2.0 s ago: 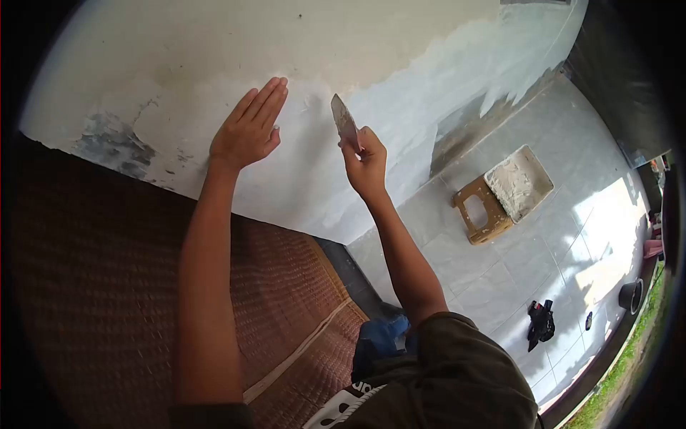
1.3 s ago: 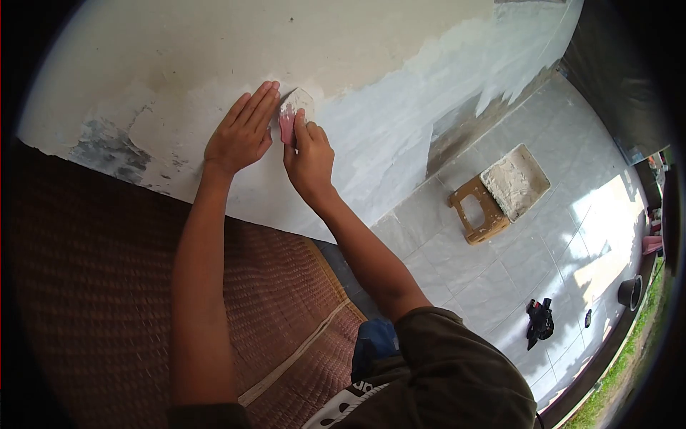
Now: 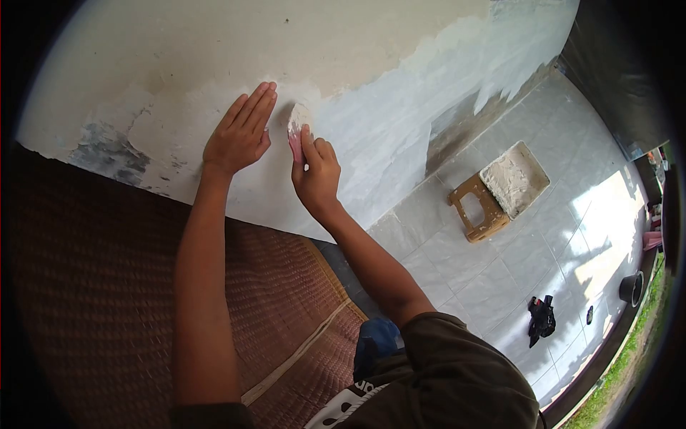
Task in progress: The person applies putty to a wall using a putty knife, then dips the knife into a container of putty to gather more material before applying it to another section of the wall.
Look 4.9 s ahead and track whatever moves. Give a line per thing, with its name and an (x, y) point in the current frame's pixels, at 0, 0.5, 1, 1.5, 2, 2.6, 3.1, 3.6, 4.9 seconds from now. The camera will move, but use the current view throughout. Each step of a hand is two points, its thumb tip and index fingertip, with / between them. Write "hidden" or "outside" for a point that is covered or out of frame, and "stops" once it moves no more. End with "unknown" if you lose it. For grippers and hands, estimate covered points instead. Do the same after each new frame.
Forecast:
pink putty scraper: (299, 129) (288, 141) (310, 122) (314, 110) (309, 87) (308, 88) (317, 94) (311, 118) (356, 83)
right hand: (301, 148)/(307, 120) (293, 161)/(299, 129) (306, 145)/(317, 118) (309, 136)/(320, 108) (304, 115)/(318, 85) (308, 114)/(319, 84) (310, 118)/(323, 86) (306, 141)/(317, 106) (346, 102)/(342, 94)

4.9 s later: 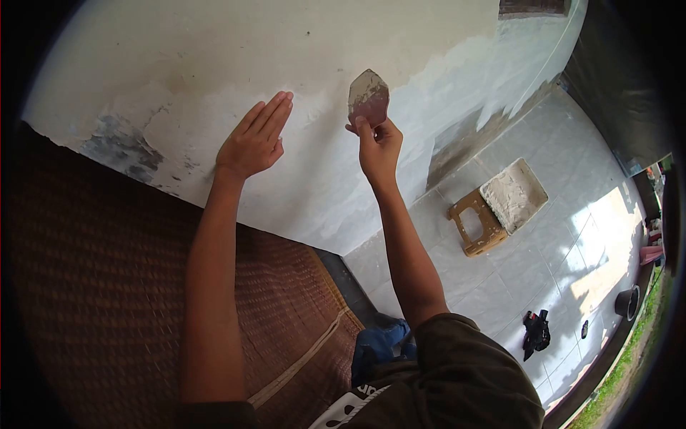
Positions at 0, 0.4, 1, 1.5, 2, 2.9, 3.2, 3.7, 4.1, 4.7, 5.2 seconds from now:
pink putty scraper: (369, 99) (323, 83) (348, 94) (338, 209) (447, 195) (532, 187) (522, 196) (496, 191) (493, 195) (497, 193) (497, 169)
right hand: (358, 116)/(355, 108) (318, 107)/(328, 81) (337, 115)/(349, 90) (341, 219)/(338, 209) (452, 204)/(445, 199) (535, 191)/(532, 190) (525, 199)/(526, 200) (501, 195)/(501, 192) (498, 196)/(498, 193) (501, 194)/(496, 195) (503, 172)/(496, 164)

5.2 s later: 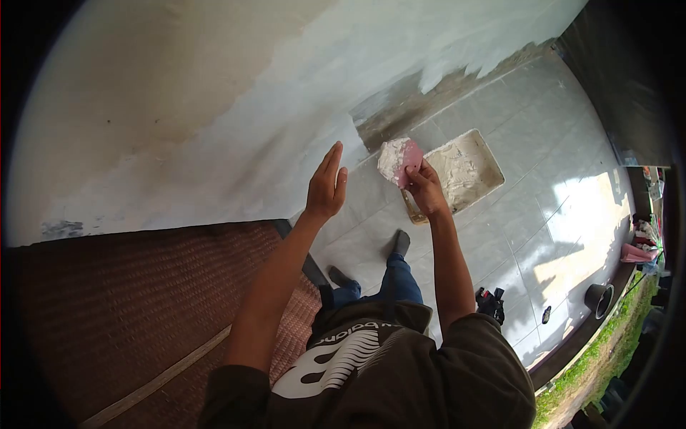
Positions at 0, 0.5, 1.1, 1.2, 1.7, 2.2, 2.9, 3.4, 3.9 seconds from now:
pink putty scraper: (400, 162) (279, 179) (176, 134) (179, 128) (181, 145) (156, 176) (210, 157) (225, 132) (194, 160)
left hand: (344, 169)/(339, 144) (207, 201)/(196, 170) (112, 185)/(90, 168) (113, 187)/(92, 169) (116, 188)/(92, 167) stops
right hand: (407, 166)/(402, 154) (284, 194)/(288, 172) (189, 148)/(170, 135) (190, 143)/(174, 129) (187, 160)/(175, 141) (166, 187)/(154, 173) (208, 171)/(208, 161) (226, 146)/(224, 128) (194, 177)/(192, 158)

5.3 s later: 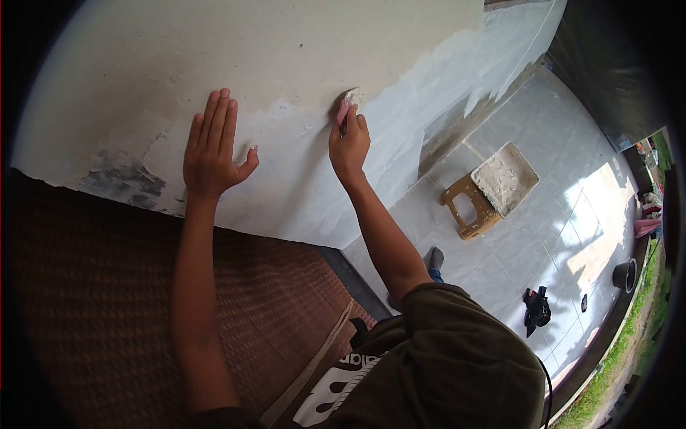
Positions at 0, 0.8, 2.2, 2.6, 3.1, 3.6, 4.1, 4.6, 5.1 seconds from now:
pink putty scraper: (348, 106) (344, 106) (474, 142) (521, 138) (534, 163) (533, 170) (513, 185) (501, 194) (499, 195)
left hand: (246, 142)/(232, 99) (245, 141)/(231, 98) (393, 158)/(386, 118) (477, 142)/(477, 114) (515, 156)/(515, 136) (516, 158)/(516, 143) (498, 174)/(496, 162) (490, 190)/(487, 179) (485, 194)/(482, 183)
right hand: (338, 127)/(352, 104) (337, 127)/(348, 105) (479, 154)/(470, 149) (522, 147)/(516, 141) (536, 167)/(532, 165) (534, 173)/(533, 172) (517, 187)/(519, 185) (506, 197)/(506, 192) (503, 196)/(501, 190)

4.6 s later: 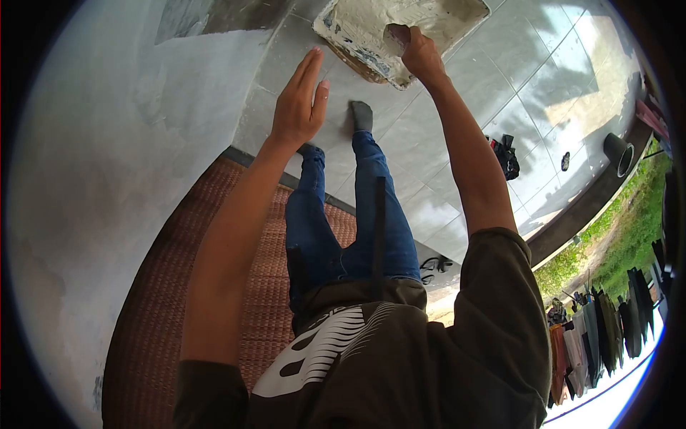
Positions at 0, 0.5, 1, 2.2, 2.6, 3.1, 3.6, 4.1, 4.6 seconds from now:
pink putty scraper: (398, 40) (395, 39) (386, 49) (135, 222) (107, 324) (102, 354) (97, 376) (86, 350) (65, 319)
left hand: (325, 82)/(319, 52) (318, 92)/(311, 64) (314, 103)/(308, 73) unknown
right hand: (409, 44)/(409, 35) (404, 41)/(400, 29) (396, 53)/(388, 39) (147, 239)/(125, 204) (121, 331)/(104, 319) (114, 355)/(108, 352) (107, 375)/(100, 373) (93, 339)/(88, 360) (71, 311)/(67, 327)

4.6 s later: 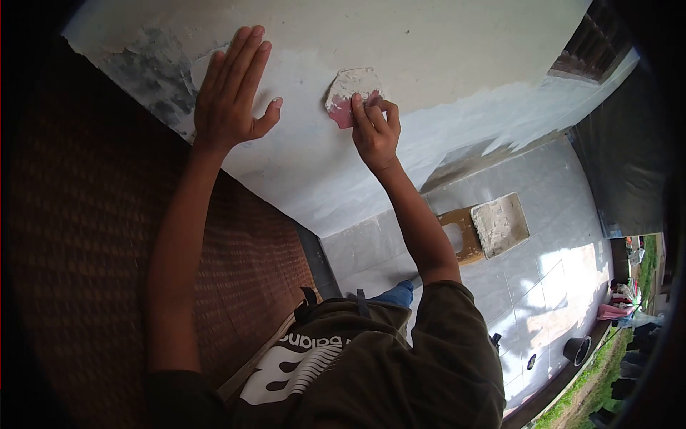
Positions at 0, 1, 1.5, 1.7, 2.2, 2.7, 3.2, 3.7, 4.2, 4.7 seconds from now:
pink putty scraper: (354, 97) (346, 116) (372, 103) (362, 100) (372, 112) (359, 137) (345, 100) (343, 95) (361, 127) (404, 115)
right hand: (360, 111)/(354, 95) (351, 131)/(344, 112) (372, 121)/(374, 100) (364, 117)/(364, 95) (367, 128)/(374, 106) (355, 156)/(358, 131) (340, 122)/(346, 97) (338, 123)/(341, 97) (361, 148)/(360, 125) (393, 133)/(391, 128)

